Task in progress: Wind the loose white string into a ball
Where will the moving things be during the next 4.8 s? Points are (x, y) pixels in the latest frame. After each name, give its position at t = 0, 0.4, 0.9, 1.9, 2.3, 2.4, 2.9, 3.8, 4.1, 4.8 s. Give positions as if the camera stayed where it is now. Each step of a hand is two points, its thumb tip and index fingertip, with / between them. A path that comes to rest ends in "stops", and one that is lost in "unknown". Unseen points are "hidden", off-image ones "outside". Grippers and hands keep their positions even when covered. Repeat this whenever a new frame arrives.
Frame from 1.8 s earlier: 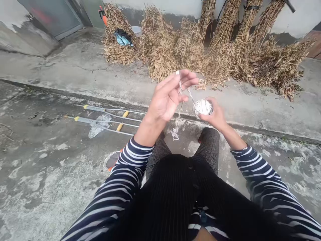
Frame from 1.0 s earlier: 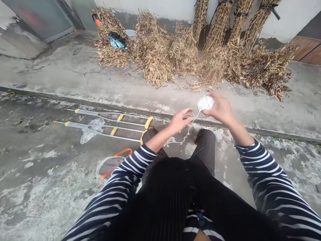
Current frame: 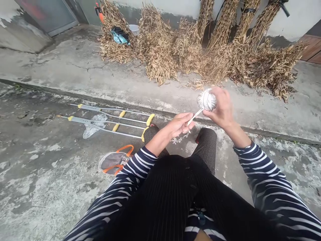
ball of white string: (207, 100) (205, 98) (193, 119) (191, 122) (194, 122) (194, 123) (196, 123) (205, 114) (198, 118) (188, 125)
loose white string: (190, 122) (194, 123) (185, 80) (171, 128) (173, 131) (173, 132) (173, 132) (173, 130) (172, 118) (170, 118)
left hand: (197, 114)/(197, 119) (199, 121)/(195, 128) (185, 65)/(194, 66) (187, 106)/(190, 105) (188, 118)/(190, 115) (189, 118)/(191, 116) (190, 117)/(194, 115) (181, 116)/(181, 118) (183, 97)/(182, 97) (190, 91)/(188, 90)
right hand: (200, 109)/(205, 92) (200, 107)/(205, 92) (192, 125)/(194, 110) (194, 122)/(192, 114) (196, 122)/(194, 114) (196, 124)/(194, 114) (198, 128)/(197, 113) (202, 118)/(204, 107) (197, 124)/(196, 108) (190, 132)/(185, 120)

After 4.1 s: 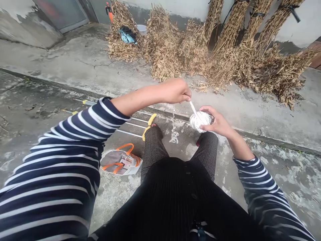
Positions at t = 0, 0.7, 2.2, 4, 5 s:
ball of white string: (201, 121) (190, 128) hidden (304, 79) (287, 60)
loose white string: (174, 120) (172, 120) (181, 124) (216, 19) (197, 74)
left hand: (186, 99)/(185, 100) (193, 93)/(191, 92) (183, 126)/(181, 129) outside unknown
right hand: (199, 127)/(199, 111) (191, 135)/(187, 123) unknown

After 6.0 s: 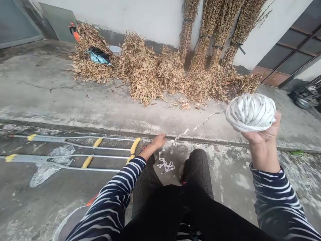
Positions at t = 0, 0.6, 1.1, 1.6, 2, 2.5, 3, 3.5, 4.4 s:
ball of white string: (250, 112) (228, 122) (215, 132) (214, 142) (210, 147) (208, 153) (211, 148) (207, 151) (210, 149)
loose white string: (168, 146) (184, 141) (172, 165) (178, 155) (178, 161) (179, 154) (175, 157) (176, 145) (176, 147)
left hand: (170, 138)/(171, 136) (189, 130)/(188, 136) (196, 133)/(197, 127) (197, 129)/(194, 136) (198, 135)/(191, 141) (199, 133)/(190, 138) (189, 137)/(188, 134) (188, 124)/(179, 128) (192, 133)/(187, 137)
right hand: (265, 110)/(255, 94) (240, 121)/(228, 110) (226, 130)/(212, 115) (224, 142)/(211, 129) (221, 155)/(207, 129) (218, 165)/(204, 134) (222, 160)/(210, 136) (216, 162)/(205, 136) (221, 161)/(209, 139)

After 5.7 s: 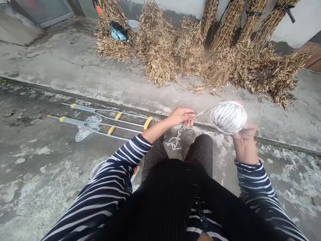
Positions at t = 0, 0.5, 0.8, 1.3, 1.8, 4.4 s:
ball of white string: (228, 117) (229, 109) (225, 110) (211, 116) (210, 110) outside
loose white string: (182, 129) (194, 122) (195, 125) (195, 137) (194, 134) (187, 65)
left hand: (199, 116)/(196, 119) (200, 115)/(197, 121) (200, 120)/(197, 124) (204, 132)/(200, 136) (205, 127)/(202, 130) (189, 32)/(194, 48)
right hand: (238, 122)/(231, 103) (237, 112)/(230, 94) (235, 112)/(226, 92) (217, 124)/(212, 104) (214, 119)/(217, 101) outside

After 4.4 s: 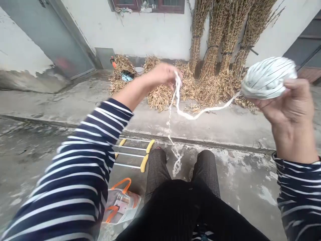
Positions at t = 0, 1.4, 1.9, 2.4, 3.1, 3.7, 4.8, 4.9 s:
ball of white string: (269, 78) hidden hidden (216, 102) (210, 138) (199, 147) (204, 127) (203, 127)
loose white string: (177, 94) (186, 135) (179, 136) (181, 134) (186, 129) (174, 129) (192, 145) (192, 146)
left hand: (175, 76)/(180, 83) (186, 136)/(189, 139) (181, 130)/(181, 134) unknown

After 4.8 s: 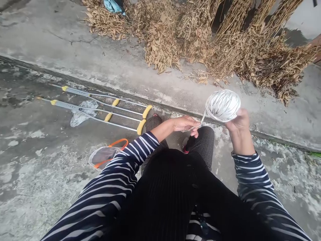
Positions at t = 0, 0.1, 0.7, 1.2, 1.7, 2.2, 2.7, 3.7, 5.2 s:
ball of white string: (223, 106) (221, 106) (222, 94) (220, 83) (213, 83) (221, 69) (227, 61) (200, 99) (215, 131)
loose white string: (200, 125) (199, 125) (186, 112) (199, 103) (191, 118) (181, 119) (194, 113) (187, 119) (204, 118)
left hand: (202, 123)/(192, 131) (202, 126)/(192, 133) (192, 110)/(195, 100) (200, 105)/(201, 108) (194, 117)/(194, 119) (196, 105)/(194, 107) (203, 111)/(201, 113) (201, 96)/(200, 103) (207, 122)/(212, 118)
right hand: (231, 111)/(223, 91) (229, 111)/(223, 91) (224, 103)/(231, 81) (221, 90)/(227, 70) (206, 94)/(220, 70) (225, 82)/(233, 43) (222, 71)/(240, 42) (194, 112)/(200, 90) (221, 134)/(211, 122)

